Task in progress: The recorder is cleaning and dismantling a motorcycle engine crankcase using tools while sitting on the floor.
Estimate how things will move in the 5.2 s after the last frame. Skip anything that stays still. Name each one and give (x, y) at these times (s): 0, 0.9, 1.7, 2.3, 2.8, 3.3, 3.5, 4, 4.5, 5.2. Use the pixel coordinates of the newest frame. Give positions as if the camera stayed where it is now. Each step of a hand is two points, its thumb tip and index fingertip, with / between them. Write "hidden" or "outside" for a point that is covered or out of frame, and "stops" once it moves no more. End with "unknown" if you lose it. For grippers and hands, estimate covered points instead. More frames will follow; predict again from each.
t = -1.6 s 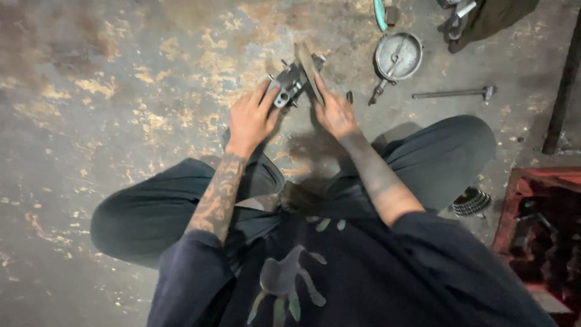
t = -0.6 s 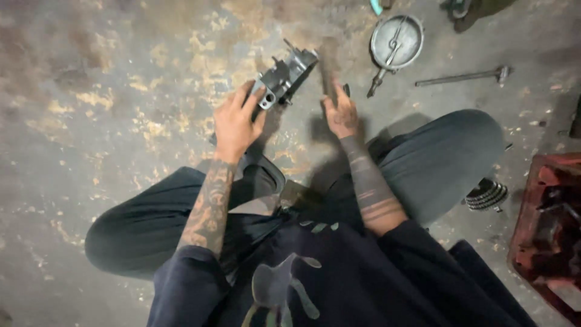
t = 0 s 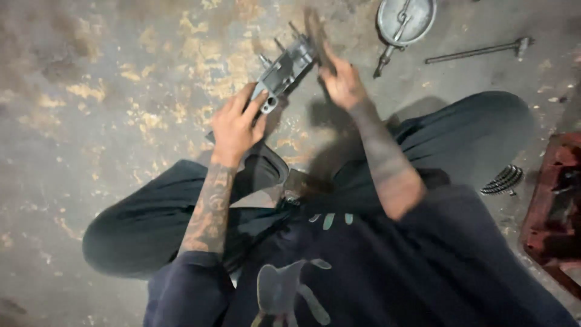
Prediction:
grey metal crankcase half: (280, 76) (266, 96) (258, 95) (263, 95) (257, 95) (263, 96) (261, 97) (260, 104) (260, 110) (256, 109)
wooden-handled wire brush: (320, 44) (315, 70) (325, 86) (322, 54) (333, 33) (353, 25) (336, 67) (342, 86) (342, 81) (309, 68)
left hand: (264, 112)/(264, 90) (272, 118)/(282, 104) (265, 120)/(278, 98) (271, 120)/(281, 97) (271, 119)/(282, 99) (274, 128)/(289, 105) (272, 130)/(289, 103) (281, 126)/(290, 107) (283, 135)/(292, 120) (280, 134)/(289, 114)
right hand: (323, 71)/(327, 44) (325, 96)/(319, 69) (330, 116)/(334, 87) (330, 81)/(333, 51) (345, 51)/(339, 19) (354, 48)/(350, 20) (359, 88)/(347, 53) (343, 95)/(350, 90) (346, 84)/(353, 93) (334, 73)/(311, 58)

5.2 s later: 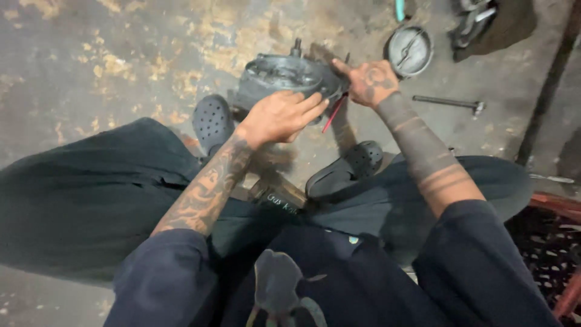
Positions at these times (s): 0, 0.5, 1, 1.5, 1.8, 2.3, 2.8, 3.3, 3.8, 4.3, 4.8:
grey metal crankcase half: (286, 80) (287, 76) (289, 85) (289, 74) (301, 73) (303, 86) (308, 78) (307, 75) (309, 72) (306, 82) (307, 73)
wooden-handled wire brush: (332, 64) (348, 65) (339, 62) (363, 64) (356, 77) (352, 75) (355, 64) (348, 63) (350, 66) (350, 67) (358, 60)
left hand: (300, 116)/(323, 97) (301, 111)/(322, 95) (302, 118)/(321, 100) (305, 102)/(326, 77) (302, 91)/(309, 52) (308, 97)/(316, 60) (318, 89)/(316, 53) (307, 95)/(315, 51) (313, 92)/(318, 52) (305, 102)/(309, 55) (312, 93)/(307, 53)
right hand: (355, 77)/(338, 55) (369, 86)/(357, 56) (355, 80)/(344, 57) (362, 82)/(369, 54) (347, 113)/(360, 78) (348, 109)/(355, 73) (352, 85)/(358, 68) (346, 90)/(352, 75) (345, 88)/(357, 72) (352, 90)/(357, 72) (359, 86)/(367, 62)

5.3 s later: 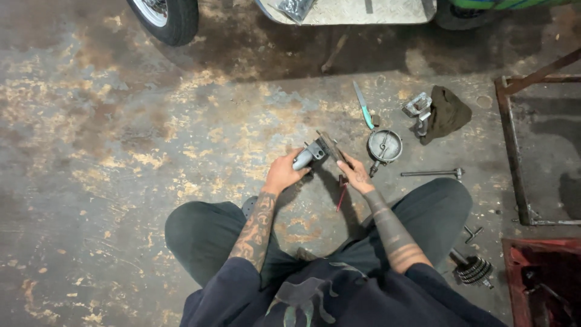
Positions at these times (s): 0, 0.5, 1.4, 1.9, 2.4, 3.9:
grey metal crankcase half: (304, 160) (306, 161) (311, 165) stops
wooden-handled wire brush: (334, 153) (336, 154) (337, 164) (336, 162) (335, 159) (329, 164)
right hand: (336, 163)/(341, 155) (335, 162)/(340, 152) (339, 176)/(343, 169) (341, 173)/(344, 165) (339, 169)/(342, 159) (332, 175)/(335, 163)

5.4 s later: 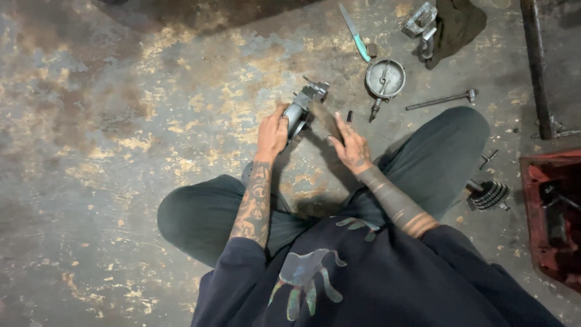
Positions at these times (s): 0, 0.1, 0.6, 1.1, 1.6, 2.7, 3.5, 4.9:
grey metal crankcase half: (300, 109) (298, 109) (293, 115) (293, 118) (291, 121) (287, 125) (286, 120) (288, 128)
wooden-handled wire brush: (329, 122) (316, 126) (306, 114) (308, 110) (304, 112) (300, 113) (296, 133) (301, 132)
left hand: (286, 119)/(294, 106) (283, 117)/(292, 105) (278, 117)/(286, 105) (280, 120)/(285, 108) (283, 132)/(277, 111) (286, 140)/(279, 118) (261, 119)/(272, 112) (263, 122)/(279, 118)
right hand: (330, 139)/(334, 114) (322, 141)/(325, 117) (313, 133)/(314, 107) (316, 132)/(311, 110) (315, 130)/(310, 111) (313, 128)/(301, 108) (312, 145)/(302, 125) (316, 141)/(303, 125)

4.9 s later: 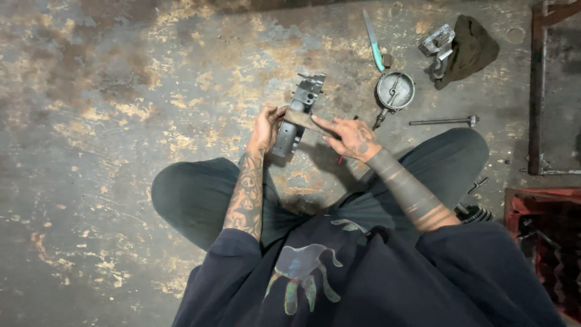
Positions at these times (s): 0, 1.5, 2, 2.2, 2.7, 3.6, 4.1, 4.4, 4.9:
wooden-handled wire brush: (310, 124) (329, 144) (301, 151) (303, 161) (313, 141) (319, 159) (343, 146) (317, 148) (315, 139)
left hand: (272, 106)/(288, 104) (290, 103)/(287, 100) (282, 106)/(279, 107) (282, 106)/(279, 107) (289, 108)/(288, 109) (273, 103)/(276, 107) (272, 101)/(277, 104) (290, 103)/(281, 105) (293, 105)/(284, 108)
right hand: (324, 135)/(314, 117) (339, 156)/(330, 138) (298, 146)/(307, 127) (301, 175)/(309, 151) (312, 159)/(317, 138) (328, 178)/(328, 150) (343, 160)/(347, 142) (321, 159)/(325, 144) (315, 155)/(321, 139)

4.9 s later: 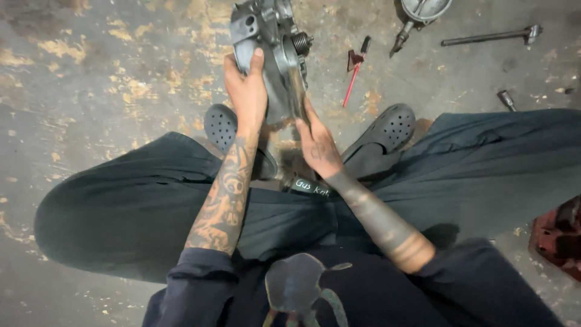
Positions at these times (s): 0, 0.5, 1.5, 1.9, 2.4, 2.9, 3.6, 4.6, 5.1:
grey metal crankcase half: (270, 55) (269, 60) (279, 61) (278, 68) (279, 63) (282, 69) (282, 52) (269, 35) (265, 37)
wooden-handled wire brush: (299, 102) (302, 93) (311, 115) (303, 92) (311, 115) (341, 114) (316, 76) (314, 93) (311, 87)
left hand: (257, 55)/(247, 59) (258, 56)/(249, 59) (265, 61)/(252, 62) (262, 63)/(248, 61) (261, 60)/(248, 56) (258, 56)/(251, 56) (265, 52)/(251, 53) (259, 39)/(240, 42) (256, 41)/(240, 43)
right hand: (301, 125)/(306, 98) (300, 108)/(304, 85) (306, 132)/(313, 109) (303, 110)/(309, 91) (308, 128)/(317, 105) (336, 116)/(341, 101) (315, 92)/(319, 71) (310, 99)/(315, 84) (307, 87)/(315, 76)

